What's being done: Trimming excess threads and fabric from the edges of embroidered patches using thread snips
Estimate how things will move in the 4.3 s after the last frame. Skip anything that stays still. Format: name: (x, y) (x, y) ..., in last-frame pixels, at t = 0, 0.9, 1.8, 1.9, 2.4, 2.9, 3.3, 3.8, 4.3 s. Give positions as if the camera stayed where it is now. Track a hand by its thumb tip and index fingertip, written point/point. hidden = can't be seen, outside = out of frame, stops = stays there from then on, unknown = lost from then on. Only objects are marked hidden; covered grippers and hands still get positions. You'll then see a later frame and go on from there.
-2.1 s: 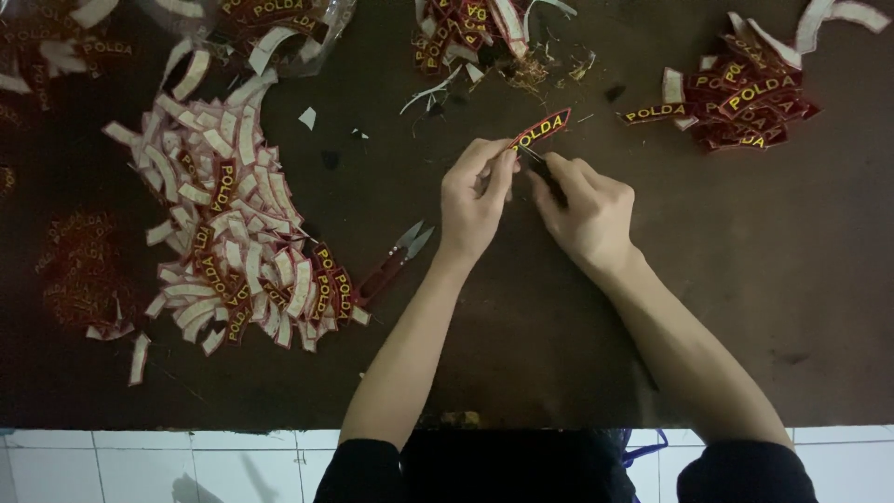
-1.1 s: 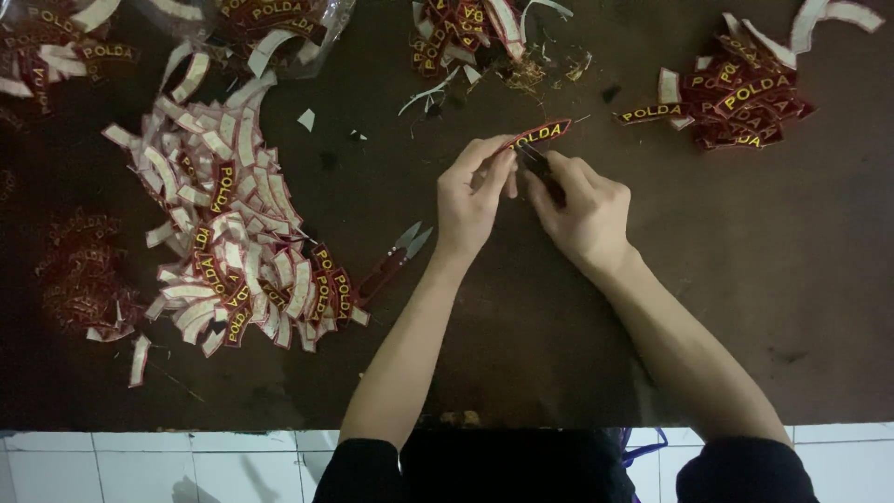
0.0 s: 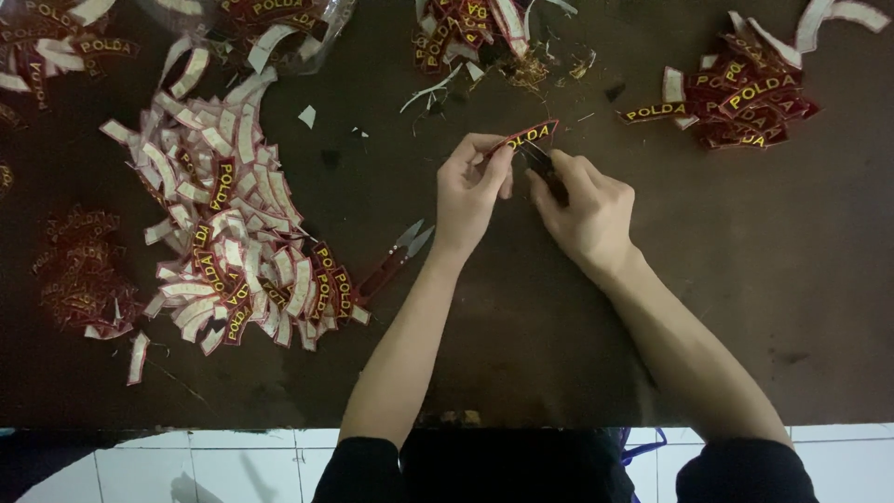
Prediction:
dark-handled thread snips: (541, 162) (536, 165) (578, 168) (570, 170) (575, 166) (574, 165) (553, 166) (541, 177) (591, 165)
maroon POLDA patch: (527, 137) (531, 143) (527, 162) (525, 165) (521, 155) (537, 160) (517, 143) (520, 142) (540, 162)
left hand: (510, 152)/(517, 148) (509, 152)/(519, 150) (529, 167)/(534, 168) (532, 167)/(533, 170) (515, 159)/(531, 173) (534, 162)/(535, 153) (513, 158)/(517, 154) (519, 161)/(513, 164) (533, 165)/(538, 165)
right hand: (535, 177)/(549, 162) (534, 177)/(543, 164) (560, 165)/(563, 168) (553, 167)/(558, 168) (548, 163)/(550, 159) (557, 166)/(552, 161) (544, 177)/(553, 173) (534, 180)/(538, 185) (554, 168)/(559, 149)

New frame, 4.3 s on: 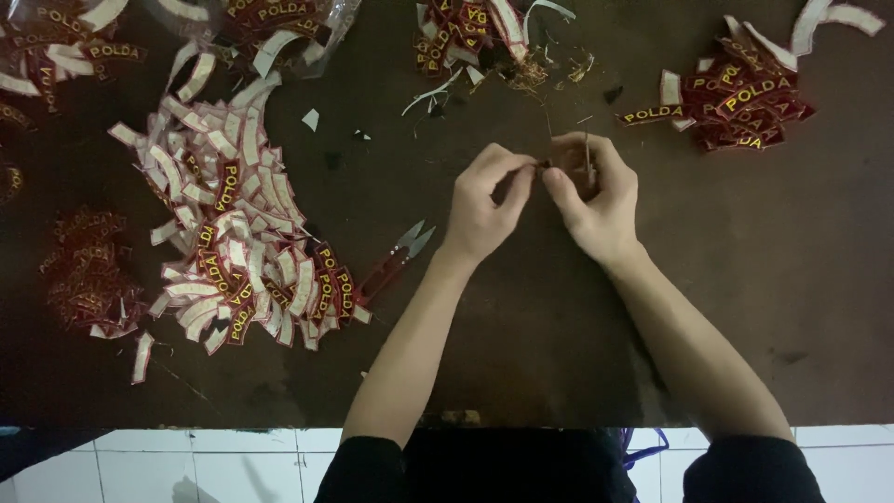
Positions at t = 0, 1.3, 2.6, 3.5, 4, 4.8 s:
dark-handled thread snips: (590, 166) (554, 175) (591, 165) (579, 179) (541, 176) (545, 175)
maroon POLDA patch: (539, 163) (741, 117) stops
maroon POLDA patch: hidden hidden (538, 181) (526, 162) (532, 143) (534, 157)
left hand: (532, 166)/(537, 166) (299, 199)/(279, 200) (528, 190)/(534, 176) (509, 161)/(509, 159) (500, 155)/(509, 153) (504, 161)/(517, 169)
right hand: (552, 169)/(557, 150) (551, 183)/(555, 158) (560, 169)/(556, 171) (550, 177)/(560, 172) (530, 189)/(554, 172) (529, 191)/(554, 167)

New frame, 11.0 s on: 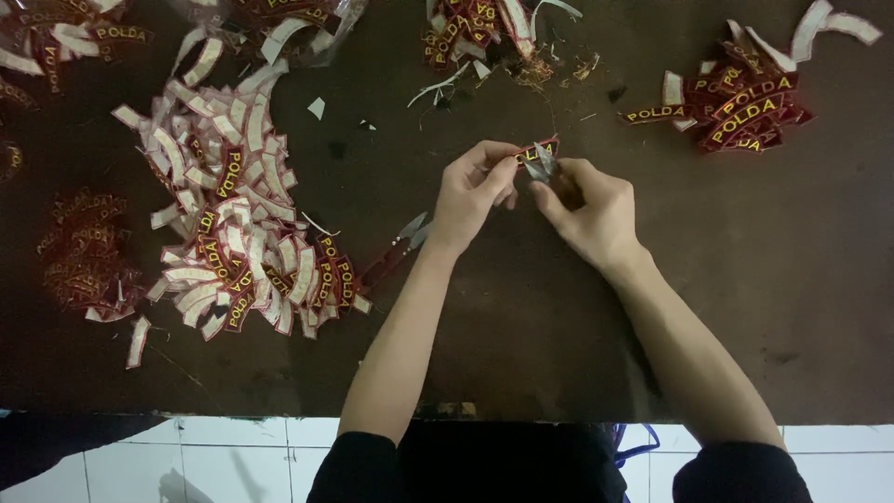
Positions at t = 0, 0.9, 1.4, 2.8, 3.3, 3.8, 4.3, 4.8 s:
dark-handled thread snips: (548, 170) (549, 175) (550, 172) (546, 173) (545, 178) (546, 178) (591, 169) (667, 130)
maroon POLDA patch: (529, 155) (528, 147) (527, 146) (527, 148) (527, 151) (530, 153) (541, 169) (537, 166)
right hand: (535, 187)/(554, 172) (539, 183)/(554, 175) (536, 185)/(557, 178) (536, 185)/(551, 178) (537, 185)/(548, 181) (535, 186)/(548, 184) (540, 183)/(576, 136) (622, 139)/(615, 134)

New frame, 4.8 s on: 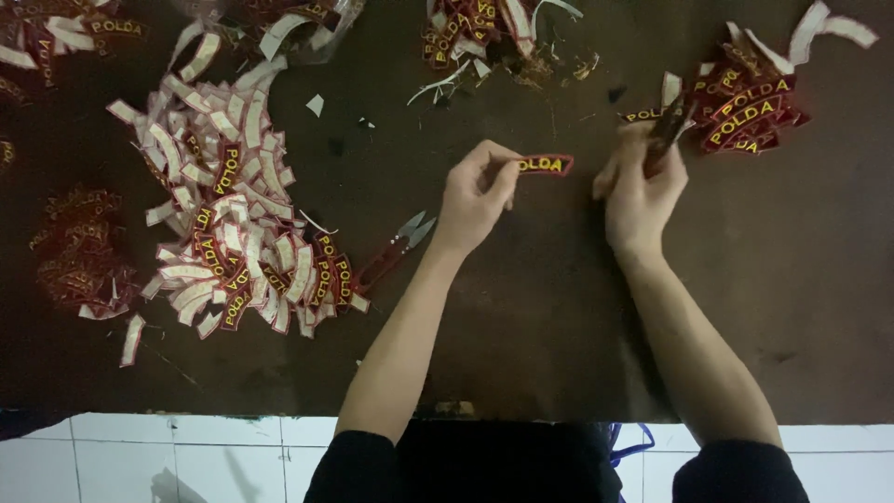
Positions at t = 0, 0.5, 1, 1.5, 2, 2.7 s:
dark-handled thread snips: (668, 130) (588, 164) (572, 178) (554, 164) (550, 170) (552, 173)
maroon POLDA patch: (538, 165) (539, 167) (515, 151) (508, 145) stops
left hand: (518, 169)/(528, 170) (539, 178)/(542, 173) (514, 162)/(519, 160) (501, 152)/(511, 147) (507, 155)/(514, 148) (500, 153)/(509, 147)
right hand: (623, 139)/(616, 134) (556, 167)/(553, 171) (553, 179)/(563, 170) (541, 179)/(560, 164) (539, 183)/(556, 165) (541, 182)/(553, 171)

